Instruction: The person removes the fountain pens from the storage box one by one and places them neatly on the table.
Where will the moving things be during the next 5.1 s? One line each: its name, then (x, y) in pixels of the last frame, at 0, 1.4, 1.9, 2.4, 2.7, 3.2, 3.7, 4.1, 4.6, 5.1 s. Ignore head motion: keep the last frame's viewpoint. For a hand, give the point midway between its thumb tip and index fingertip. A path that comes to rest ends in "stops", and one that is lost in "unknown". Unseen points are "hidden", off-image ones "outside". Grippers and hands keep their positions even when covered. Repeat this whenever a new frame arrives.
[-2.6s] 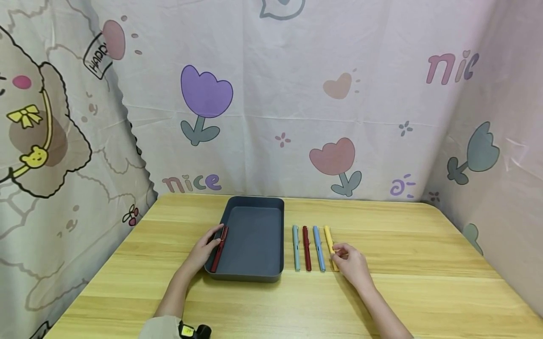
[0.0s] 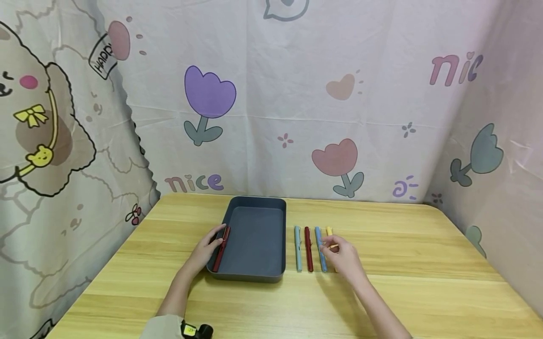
right hand: (316, 248) (220, 249) (214, 252) (211, 257) (212, 258) (215, 256) (215, 260) (218, 260) (220, 254) (219, 254)

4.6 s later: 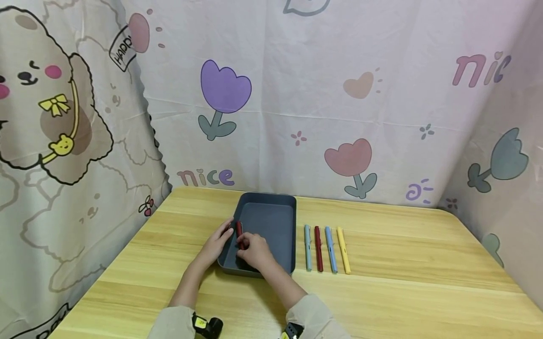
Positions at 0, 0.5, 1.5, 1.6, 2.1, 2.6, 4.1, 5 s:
dark red fountain pen: (241, 242) (241, 242) (258, 236) (259, 236) (271, 235) (288, 237) (327, 238) (347, 240)
right hand: (230, 249) (229, 249) (246, 244) (248, 243) (260, 243) (277, 244) (317, 245) (338, 246)

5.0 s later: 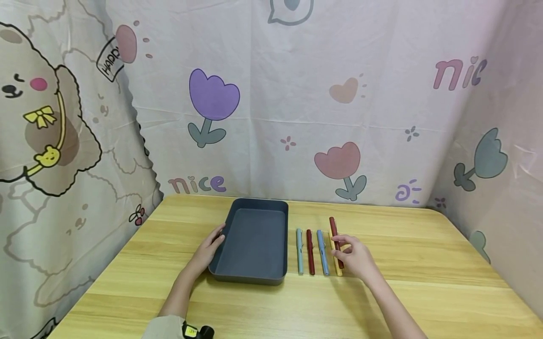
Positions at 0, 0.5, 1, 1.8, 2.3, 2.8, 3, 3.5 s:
dark red fountain pen: (337, 242) (344, 245) (348, 248) (348, 251) stops
right hand: (329, 248) (337, 249) (341, 252) (341, 258) stops

